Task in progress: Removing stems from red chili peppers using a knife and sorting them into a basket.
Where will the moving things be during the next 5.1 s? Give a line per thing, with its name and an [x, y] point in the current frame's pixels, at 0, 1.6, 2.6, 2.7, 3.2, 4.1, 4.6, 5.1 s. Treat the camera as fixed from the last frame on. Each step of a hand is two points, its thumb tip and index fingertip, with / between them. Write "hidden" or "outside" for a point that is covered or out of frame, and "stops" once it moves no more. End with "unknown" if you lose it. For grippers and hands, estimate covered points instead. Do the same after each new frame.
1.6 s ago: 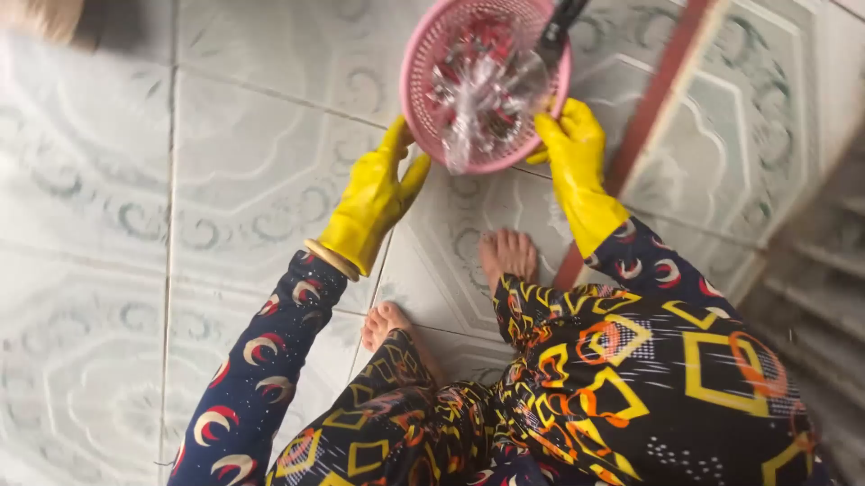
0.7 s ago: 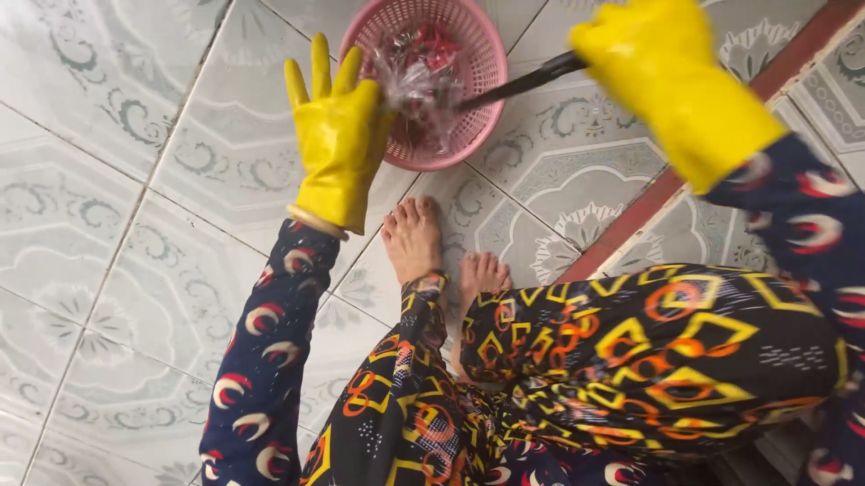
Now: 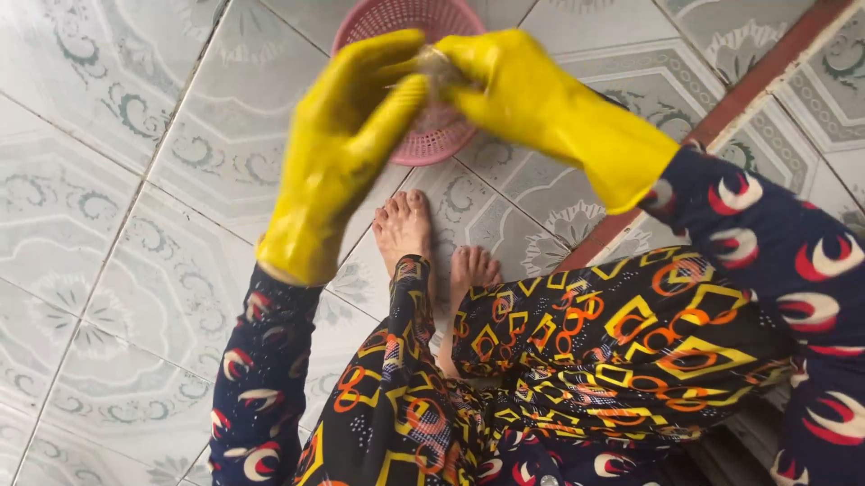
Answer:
clear plastic bag of red chilies: [435, 89] hidden hidden hidden hidden outside outside outside
black-handled knife: [605, 99] [605, 99] [515, 97] [516, 106] [546, 77] outside outside outside
white garlic bulb: hidden [398, 82] [447, 74] stops
small red chili piece with stem: hidden hidden hidden hidden [500, 149] [597, 2] outside hidden
left hand: [421, 89]/[413, 38] [390, 75]/[376, 62] [459, 140]/[452, 129] [473, 156]/[466, 144] [491, 157]/[498, 146] [492, 2]/[490, 14] outside outside
right hand: [447, 87]/[426, 80] [527, 32]/outside [474, 128]/[479, 122] [482, 142]/[487, 146] [495, 131]/[504, 147] [605, 25]/outside [691, 0]/[684, 2] outside

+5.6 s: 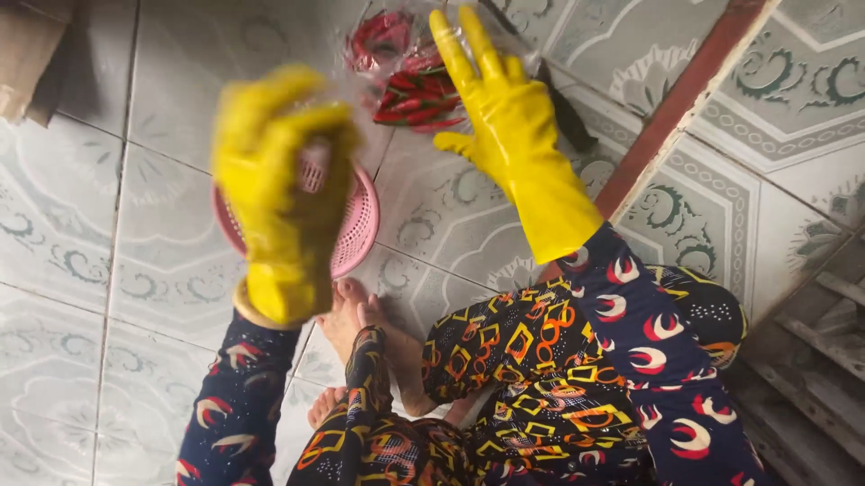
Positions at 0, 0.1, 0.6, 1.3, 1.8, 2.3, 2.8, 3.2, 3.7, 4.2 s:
clear plastic bag of red chilies: [412, 74] [412, 74] [392, 64] [392, 76] [390, 74] [388, 84] stops
red chili pepper: hidden hidden hidden hidden hidden [384, 183] [355, 226] hidden hidden hidden
left hand: [364, 118]/[366, 123] [426, 134]/[427, 133] [370, 102]/[366, 89] [363, 115]/[356, 99] [381, 113]/[377, 98] [321, 222]/[288, 185] [357, 239]/[354, 222] [323, 212]/[324, 189] [352, 71]/[362, 53] [379, 138]/[369, 136]
right hand: [440, 144]/[438, 17] [433, 130]/[435, 19] [433, 80]/[433, 41] [439, 87]/[439, 65] [426, 97]/[425, 80] [424, 186]/[414, 177] [361, 213]/[366, 210] [415, 129]/[404, 114] [434, 117]/[434, 68] [400, 136]/[403, 113]

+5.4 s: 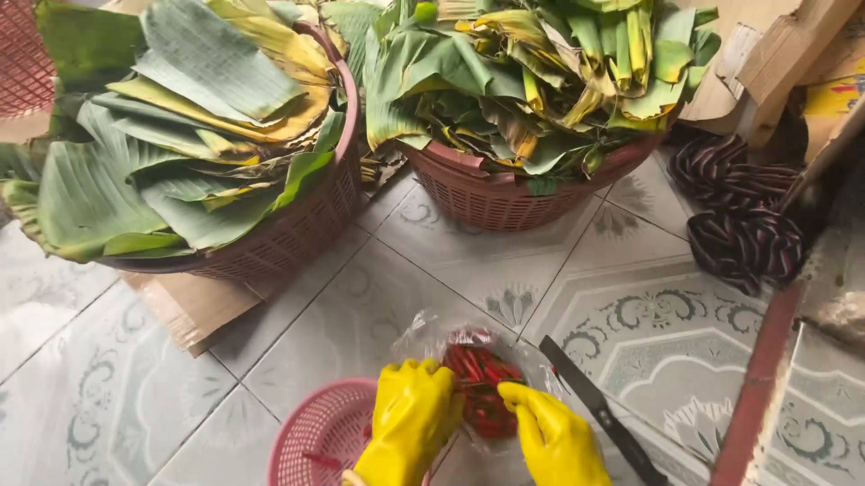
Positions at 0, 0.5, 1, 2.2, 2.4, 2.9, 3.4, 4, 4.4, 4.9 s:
pink plastic basket: [338, 443] [338, 443] [338, 443] [338, 443] [338, 443] [338, 443] [338, 443] [343, 407] [328, 368] [328, 368]
white garlic bulb: [401, 446] [401, 446] [401, 446] [401, 446] [401, 446] [401, 446] [395, 438] [387, 429] [364, 364] [364, 364]
red chili pepper: hidden hidden hidden [460, 466] [436, 441] [389, 376] [416, 435] hidden hidden hidden
left hand: [468, 359]/[467, 342] [486, 435]/[484, 424] [371, 463]/[366, 450] outside/[454, 469] [428, 464]/[428, 442] [380, 387]/[381, 373] [413, 456]/[417, 427] outside/[370, 467] [441, 397]/[458, 367] [455, 350]/[458, 335]
right hand: [524, 410]/[506, 387] [497, 412]/[493, 417] [488, 409]/[478, 397] [481, 462]/[488, 462] [539, 414]/[535, 421] [489, 395]/[486, 403] [498, 412]/[483, 399] [459, 413]/[467, 403] [461, 370]/[468, 359] [490, 358]/[480, 352]

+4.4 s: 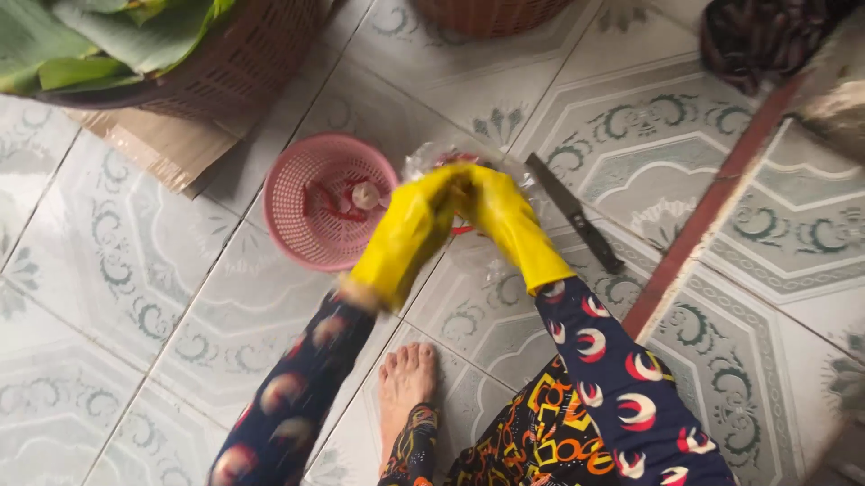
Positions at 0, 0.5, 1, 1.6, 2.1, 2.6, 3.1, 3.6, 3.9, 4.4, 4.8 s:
clear plastic bag of red chilies: [459, 189] [459, 189] [459, 189] [459, 189] [459, 189] [459, 189] [459, 189] [445, 183] [457, 153] [444, 142] [442, 143]
left hand: [433, 217]/[447, 190] [443, 173]/[445, 159] [455, 195]/[450, 181] [353, 188]/[336, 167] [467, 164]/[455, 161] [424, 139]/[431, 136] [349, 165]/[339, 147] [462, 230]/[453, 222] [450, 183]/[461, 164] [452, 181]/[453, 180] [421, 198]/[418, 189]
right hand: [450, 193]/[456, 183] [477, 181]/[468, 176] [459, 171]/[460, 175] [485, 166]/[478, 169] [480, 181]/[473, 172] [444, 184]/[441, 188] [465, 189]/[455, 184] [449, 178]/[460, 170] [464, 138]/[470, 140] [448, 146]/[457, 158] [427, 159]/[430, 172]

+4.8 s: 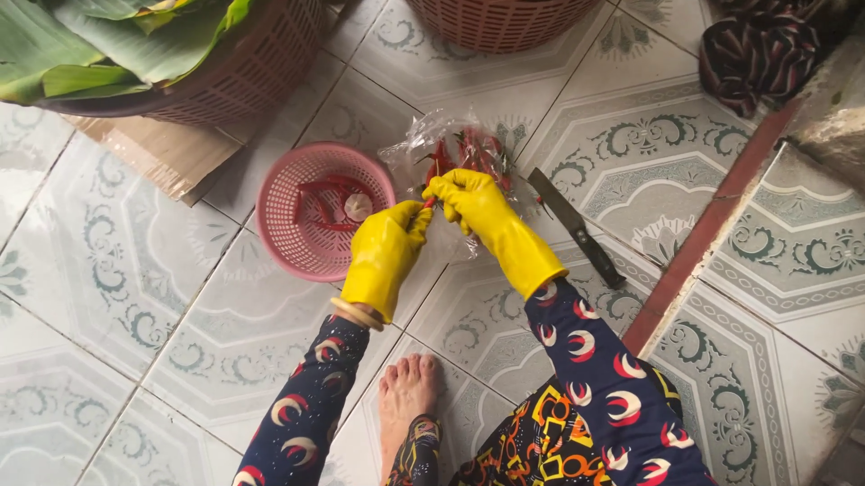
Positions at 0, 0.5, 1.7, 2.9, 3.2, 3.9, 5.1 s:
red chili pepper: hidden hidden [504, 165] [433, 212] [418, 214] [406, 211] hidden
left hand: [425, 217]/[421, 207] [362, 215]/[345, 196] [425, 213]/[430, 193] [411, 199]/[415, 193] [397, 204]/[417, 201] [387, 203]/[401, 199] [454, 235]/[461, 235]
right hand: [433, 178]/[435, 191] [438, 163]/[443, 153] [464, 181]/[471, 187] [442, 230]/[440, 217] [420, 217]/[425, 248] [433, 213]/[427, 228] [451, 202]/[446, 211]

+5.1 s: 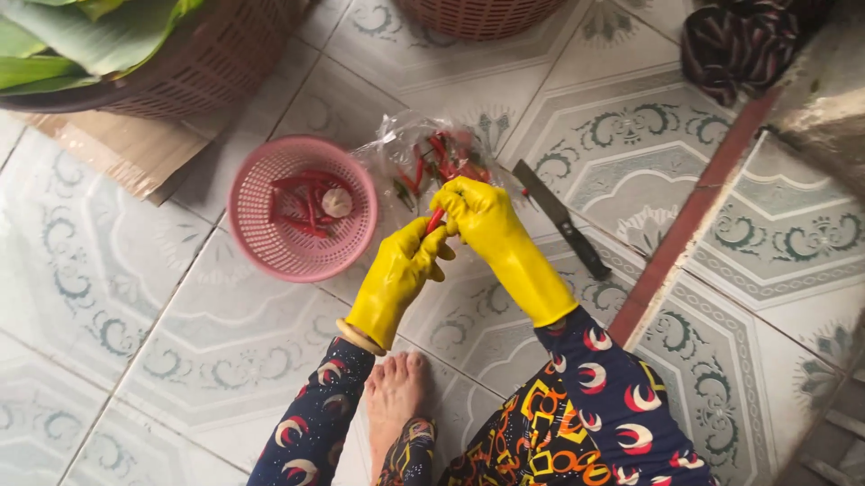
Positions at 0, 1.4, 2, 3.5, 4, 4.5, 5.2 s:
left hand: [443, 228]/[450, 227] [407, 209]/[404, 204] [295, 222]/[286, 197] [304, 234]/[307, 237] [303, 226]/[308, 213] [318, 222]/[317, 221] [324, 212]/[326, 222]
right hand: [439, 193]/[434, 203] [409, 235]/[416, 231] [436, 187]/[434, 204] [344, 234]/[327, 211] [373, 237]/[367, 197] [377, 231]/[380, 208] [394, 229]/[394, 233]

